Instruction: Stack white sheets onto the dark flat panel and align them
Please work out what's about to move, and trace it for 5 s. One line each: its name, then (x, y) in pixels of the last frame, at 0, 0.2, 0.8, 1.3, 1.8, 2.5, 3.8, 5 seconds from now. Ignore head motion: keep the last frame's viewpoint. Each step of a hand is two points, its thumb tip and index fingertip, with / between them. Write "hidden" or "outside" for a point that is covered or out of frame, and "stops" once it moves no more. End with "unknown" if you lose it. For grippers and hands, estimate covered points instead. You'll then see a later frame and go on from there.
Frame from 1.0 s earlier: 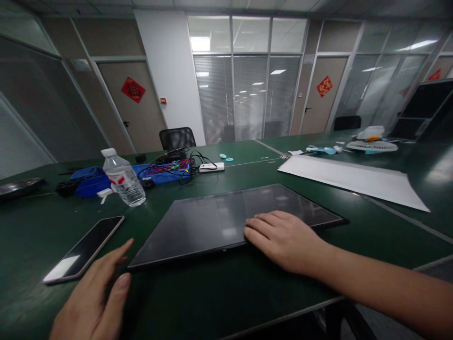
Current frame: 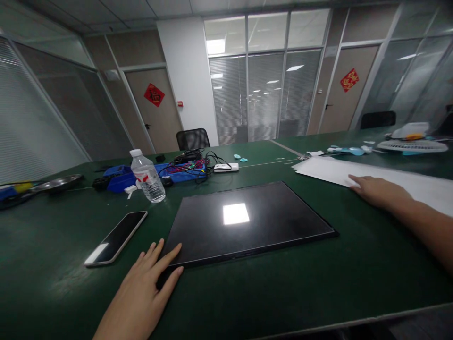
translucent white sheet: (379, 181) (381, 179) (297, 192) (247, 218) (242, 221) (238, 220) (239, 219) hidden
translucent white sheet: hidden hidden (392, 182) (392, 182) (392, 182) (392, 182) (318, 177) (239, 219)
left hand: (178, 268)/(178, 246) (177, 268)/(179, 247) (175, 269)/(172, 243) (175, 268)/(168, 239) (175, 267)/(175, 246) (167, 266)/(171, 257) (168, 265)/(170, 254) (170, 265)/(168, 250)
right hand: (352, 186)/(351, 178) (353, 184)/(350, 181) (302, 215)/(282, 207) (274, 251)/(252, 243) (275, 255)/(248, 248) (276, 256)/(252, 237) (325, 192)/(310, 182) (261, 249)/(246, 243)

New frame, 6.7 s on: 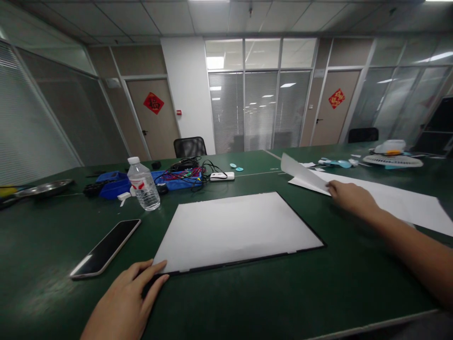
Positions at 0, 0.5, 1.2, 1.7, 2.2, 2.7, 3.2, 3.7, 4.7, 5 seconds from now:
translucent white sheet: (336, 187) (267, 216) (238, 228) (235, 229) stops
opaque white sheet: (403, 204) (403, 204) (403, 204) (403, 204) (403, 204) (403, 204) (403, 204) (378, 200) (250, 226) (240, 229)
left hand: (163, 274)/(166, 264) (164, 274)/(166, 264) (164, 274)/(158, 256) (164, 275)/(161, 262) stops
right hand: (329, 188)/(329, 187) (265, 240)/(246, 231) (251, 258)/(232, 250) (247, 260)/(228, 252) (247, 261)/(228, 253) (245, 264)/(230, 254) (315, 194)/(309, 181) (340, 197)/(345, 200) (263, 256)/(240, 246) (246, 262)/(227, 252)

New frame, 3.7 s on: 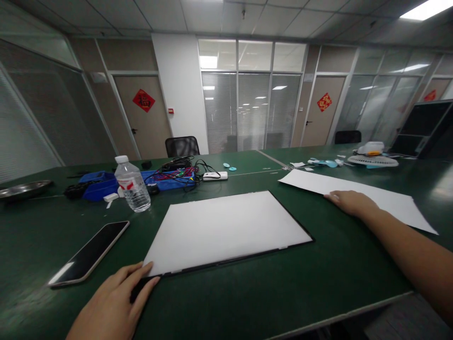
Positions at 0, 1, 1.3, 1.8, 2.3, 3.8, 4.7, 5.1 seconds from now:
dark flat panel: (237, 259) (237, 259) (237, 259) (237, 259) (237, 259) (237, 259) (208, 261) (213, 250)
opaque white sheet: (357, 195) (242, 222) (231, 226) (224, 227) (223, 228) (229, 224) (243, 220) (244, 219)
left hand: (151, 280)/(151, 266) (152, 279)/(149, 262) (153, 278)/(149, 264) (151, 278)/(150, 264) (148, 277)/(152, 267) (208, 204)/(203, 201) (219, 199)/(207, 203) (232, 196)/(222, 192)
right hand: (325, 194)/(330, 197) (254, 253)/(232, 244) (238, 260)/(219, 250) (225, 264)/(208, 254) (222, 264)/(206, 255) (230, 266)/(220, 240) (230, 268)/(223, 262) (235, 258)/(236, 256)

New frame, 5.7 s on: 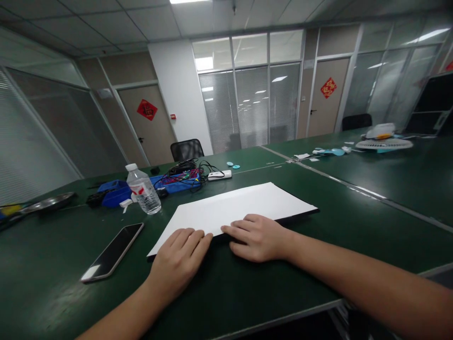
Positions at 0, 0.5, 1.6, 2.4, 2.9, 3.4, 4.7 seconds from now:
dark flat panel: (221, 238) (208, 242) (290, 188) (318, 179) (308, 180) (229, 226) (241, 233)
opaque white sheet: (228, 211) (222, 213) hidden hidden hidden (335, 187) (320, 185)
left hand: (204, 244)/(212, 236) (200, 245)/(205, 241) (182, 223)/(176, 228) stops
right hand: (234, 246)/(236, 245) (232, 246)/(219, 243) (313, 175)/(308, 168) (324, 169)/(324, 167) (313, 159)/(312, 150) (246, 257)/(239, 253) (272, 191)/(274, 193)

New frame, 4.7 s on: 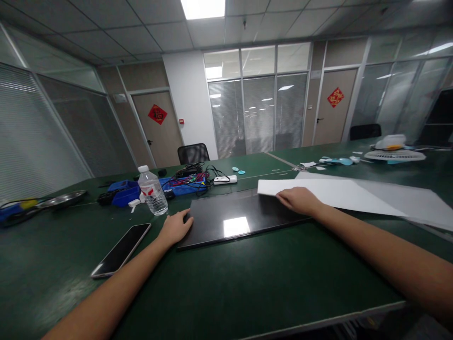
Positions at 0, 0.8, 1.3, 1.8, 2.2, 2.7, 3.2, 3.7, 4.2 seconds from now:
translucent white sheet: (418, 203) (418, 203) (418, 203) (418, 203) (418, 203) (418, 203) (418, 203) (418, 203) (389, 200)
opaque white sheet: (329, 195) (269, 201) (247, 209) (240, 210) (238, 210) (239, 212) stops
left hand: (193, 217)/(191, 210) (194, 219)/(194, 214) (204, 225)/(195, 211) (192, 227)/(198, 215) (196, 224)/(197, 214) (194, 226)/(198, 214) (196, 224)/(197, 215) stops

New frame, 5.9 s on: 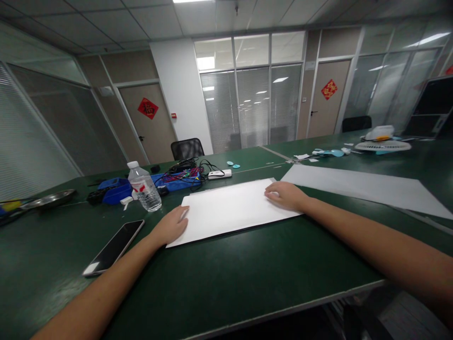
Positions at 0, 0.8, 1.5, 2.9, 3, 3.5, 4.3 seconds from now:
translucent white sheet: (361, 186) (361, 186) (332, 185) (248, 207) (244, 207) (234, 209) (231, 209)
right hand: (266, 196)/(265, 196) (289, 183)/(290, 177) (283, 175)/(285, 179) (271, 190)/(272, 193) (268, 194)/(269, 196) (272, 189)/(270, 189) (290, 185)/(297, 179)

